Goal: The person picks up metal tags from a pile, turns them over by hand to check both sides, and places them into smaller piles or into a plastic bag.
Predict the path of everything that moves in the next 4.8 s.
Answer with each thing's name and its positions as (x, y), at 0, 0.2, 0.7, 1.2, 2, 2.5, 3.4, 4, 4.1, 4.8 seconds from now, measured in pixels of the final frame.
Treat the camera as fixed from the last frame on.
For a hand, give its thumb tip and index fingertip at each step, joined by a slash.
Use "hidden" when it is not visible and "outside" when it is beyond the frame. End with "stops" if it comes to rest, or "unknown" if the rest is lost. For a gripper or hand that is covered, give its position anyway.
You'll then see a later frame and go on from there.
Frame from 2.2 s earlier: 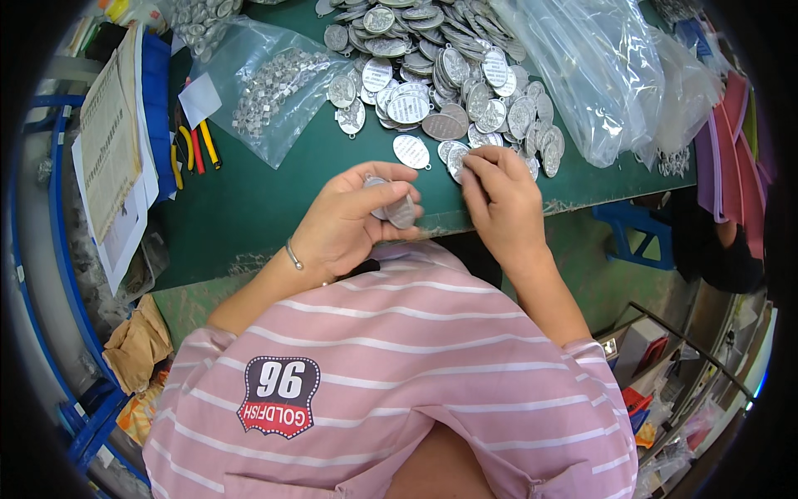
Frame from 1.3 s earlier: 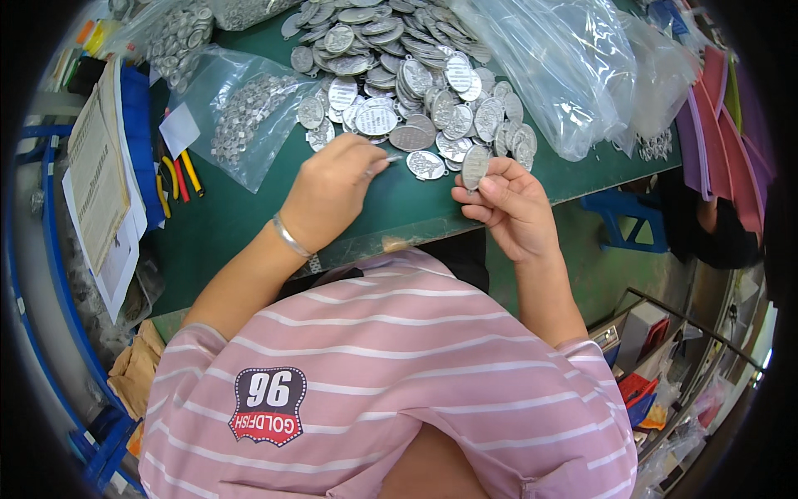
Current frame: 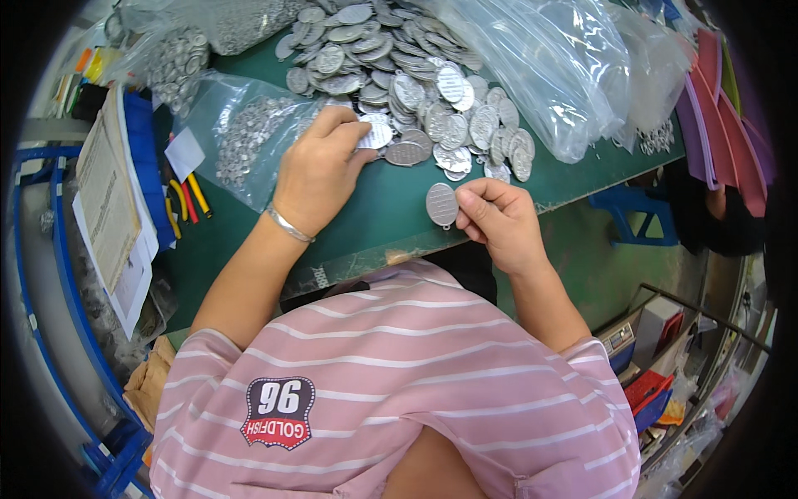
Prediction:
handful of oval metal tags: hidden hidden hidden hidden (332, 175) (341, 192) (270, 125) (273, 120) (282, 153) (351, 166)
handful of oval metal tags: hidden hidden (499, 171) (478, 168) (489, 185) (519, 187) (410, 153) (470, 113) (478, 123) (485, 169)
left hand: (367, 153)/(365, 128) (366, 155)/(362, 135) (367, 155)/(365, 132) (371, 159)/(364, 142) (364, 165)/(364, 162) (369, 183)/(373, 173) (299, 115)/(287, 107) (304, 119)/(294, 106) (293, 126)/(287, 116) (378, 167)/(362, 136)
right hand: (461, 195)/(454, 204) (460, 210)/(467, 204) (495, 156)/(509, 148) (496, 175)/(489, 174) (481, 179)/(475, 178) (500, 186)/(499, 164) (417, 153)/(427, 147) (457, 112)/(450, 96) (464, 107)/(453, 92) (474, 144)/(458, 142)

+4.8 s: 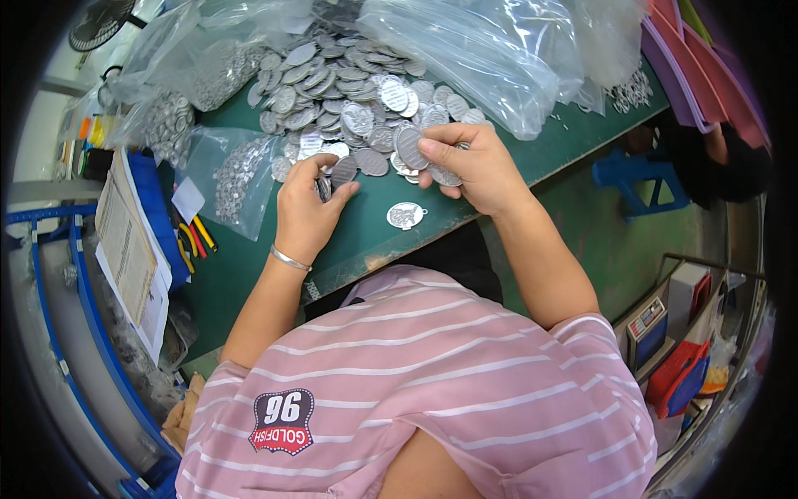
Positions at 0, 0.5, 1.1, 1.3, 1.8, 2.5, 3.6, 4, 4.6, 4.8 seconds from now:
clear plastic bag: (480, 52) (480, 52) (504, 61) (483, 60) (510, 66) (513, 42) (500, 81) stops
handful of oval metal tags: (324, 187) (303, 198) hidden hidden hidden hidden hidden hidden hidden hidden
handful of oval metal tags: (439, 165) (552, 186) (596, 157) (610, 147) (657, 114) hidden (518, 143) (493, 146) (478, 171) (489, 181)
small stack of oval metal tags: hidden hidden hidden hidden hidden hidden hidden hidden (427, 137) (393, 166)
left hand: (349, 184)/(329, 159) (307, 171)/(316, 158) outside outside (418, 38)/(418, 35) (439, 161)/(437, 134) (419, 144)/(418, 115) (426, 152)/(428, 115) (427, 149)/(423, 128) (401, 165)/(399, 146)
right hand: (420, 143)/(411, 145) (532, 167)/(529, 140) (553, 1)/(562, 17) (569, 4)/(577, 18) (618, 69)/(631, 64) (565, 45)/(574, 26) (492, 141)/(492, 130) (474, 144)/(485, 142) (455, 178)/(469, 164) (470, 160)/(469, 164)

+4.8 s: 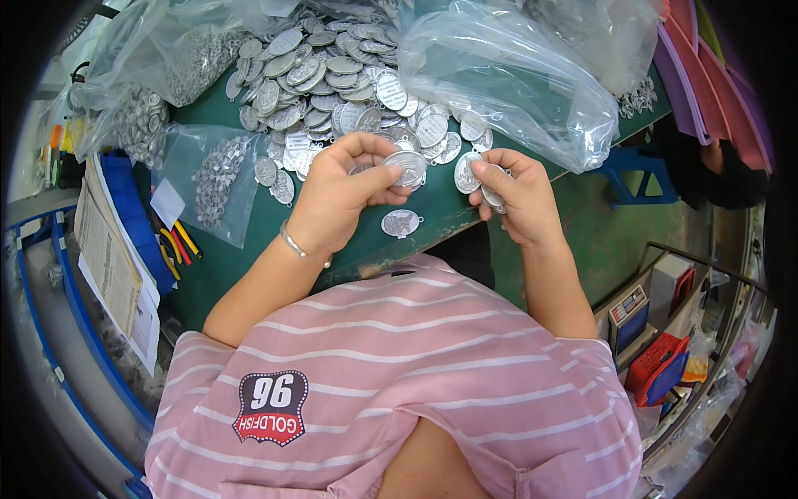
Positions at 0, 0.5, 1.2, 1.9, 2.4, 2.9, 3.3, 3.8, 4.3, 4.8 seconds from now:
handful of oval metal tags: (489, 187) (474, 201) (468, 203) (464, 200) (463, 200) (459, 200) (480, 198) (430, 170) (483, 152) (399, 146)
small stack of oval metal tags: (389, 171) (389, 193) (387, 199) (386, 197) (384, 198) (392, 209) (345, 200) (330, 196) (313, 191) (301, 197)
left hand: (399, 171)/(396, 149) (386, 183)/(393, 166) (382, 183)/(397, 166) (380, 180)/(397, 166) (379, 180)/(397, 168) (386, 192)/(401, 182) (376, 193)/(377, 193) (369, 186)/(376, 159) (359, 197)/(353, 179) (307, 151)/(318, 142)
right hand: (471, 165)/(468, 167) (467, 163)/(446, 175) (483, 145)/(433, 171) (489, 136)/(426, 169) (483, 137)/(425, 170) (458, 166)/(436, 184) (461, 167)/(454, 169) (404, 183)/(427, 158) (492, 142)/(480, 125) (386, 162)/(399, 138)

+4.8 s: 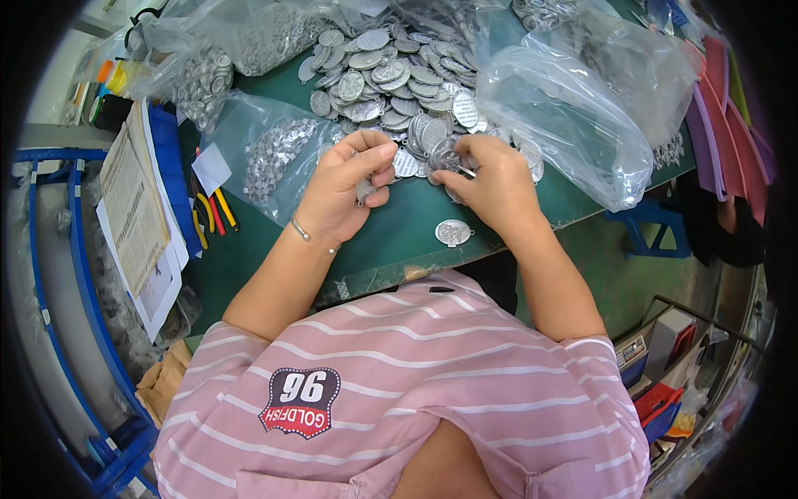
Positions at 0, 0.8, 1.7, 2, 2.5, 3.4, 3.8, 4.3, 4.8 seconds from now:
handful of oval metal tags: (456, 162) (566, 98) (558, 99) stops
oval metal tag with text: hidden hidden (403, 186) (394, 201) (372, 188) stops
oval metal tag with embossed figure: hidden hidden (478, 168) (458, 175) (409, 152) (411, 155) (409, 168) (403, 164) (401, 163)
left hand: (381, 146)/(391, 141) (445, 168)/(448, 133) (386, 156)/(420, 161) (361, 145)/(436, 159) (301, 139)/(410, 126) (298, 139)/(414, 129) (313, 140)/(413, 133) (315, 139)/(409, 128) (314, 139)/(405, 126)
right hand: (445, 174)/(461, 154) (587, 77)/(571, 69) (482, 168)/(487, 155) (470, 189)/(466, 173) (439, 161)/(446, 123) (438, 163)/(444, 128) stops

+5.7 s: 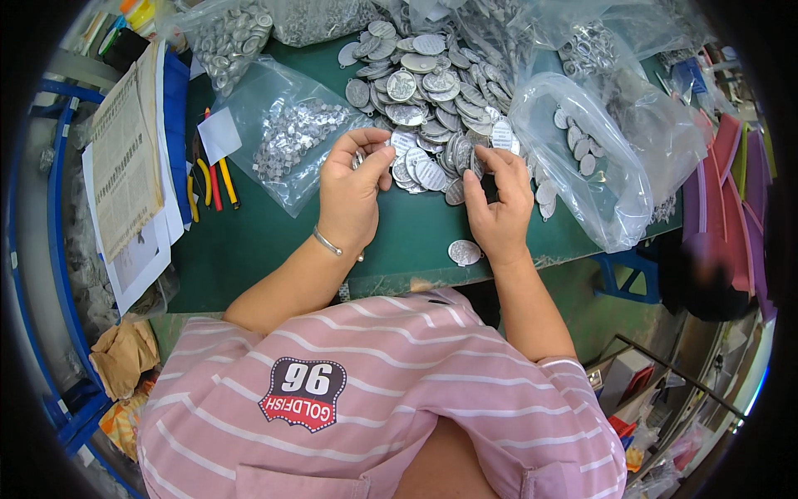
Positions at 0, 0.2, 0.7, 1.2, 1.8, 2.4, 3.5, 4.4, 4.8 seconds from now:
round metal tag: hidden hidden hidden hidden (423, 188) (375, 182) (275, 216) (275, 216) hidden
handful of oval metal tags: hidden hidden hidden hidden hidden hidden hidden (370, 170) (341, 153)
pile of oval metal tags: (433, 109) (433, 109) (434, 107) (431, 116) (433, 123) (433, 123) (447, 142) (436, 149) (436, 149)
left hand: (384, 147)/(384, 135) (375, 143)/(377, 124) (397, 127)/(400, 71) (392, 178)/(426, 138) (419, 197)/(411, 164) (353, 182)/(359, 170) (405, 224)/(430, 196) (358, 167)/(361, 151) (326, 151)/(338, 141)
right hand: (466, 177)/(479, 152) (463, 179)/(475, 154) (432, 140)/(457, 82) (441, 127)/(442, 102) (438, 172)/(426, 152) (511, 200)/(506, 190) (466, 246)/(451, 229) (508, 205)/(516, 182) (493, 212)/(502, 187)

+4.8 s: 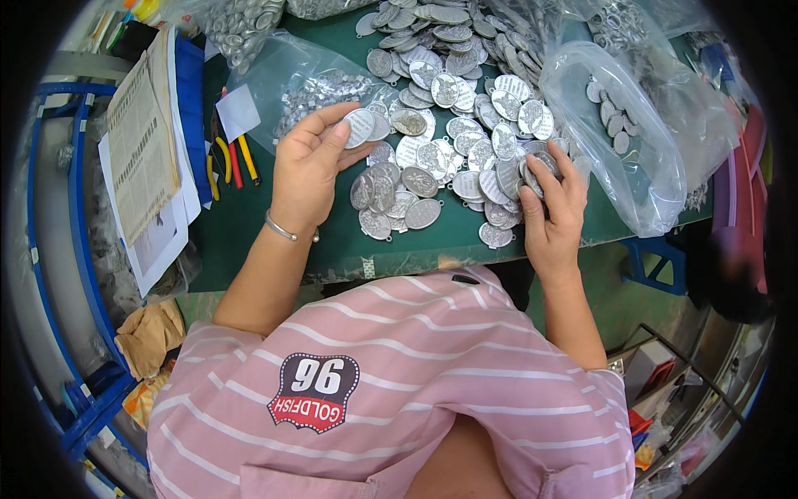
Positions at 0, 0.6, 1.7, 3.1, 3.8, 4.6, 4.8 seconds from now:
handful of oval metal tags: (363, 126) (376, 149) hidden hidden (357, 125) (419, 156) (398, 135)
small stack of oval metal tags: (536, 171) (540, 161) (581, 204) (524, 194) (523, 200) (522, 208) (516, 205)
left hand: (347, 124)/(360, 113) (363, 135)/(368, 122) (413, 131)/(405, 109) (377, 124)/(387, 112) (358, 103)/(374, 91) (428, 170)/(425, 140) (415, 141)/(411, 121)
right hand: (524, 188)/(533, 161) (559, 172)/(547, 152) (578, 170)/(569, 165) (492, 202)/(505, 170) (473, 192)/(468, 165) (502, 208)/(511, 178) (499, 207)/(506, 179)

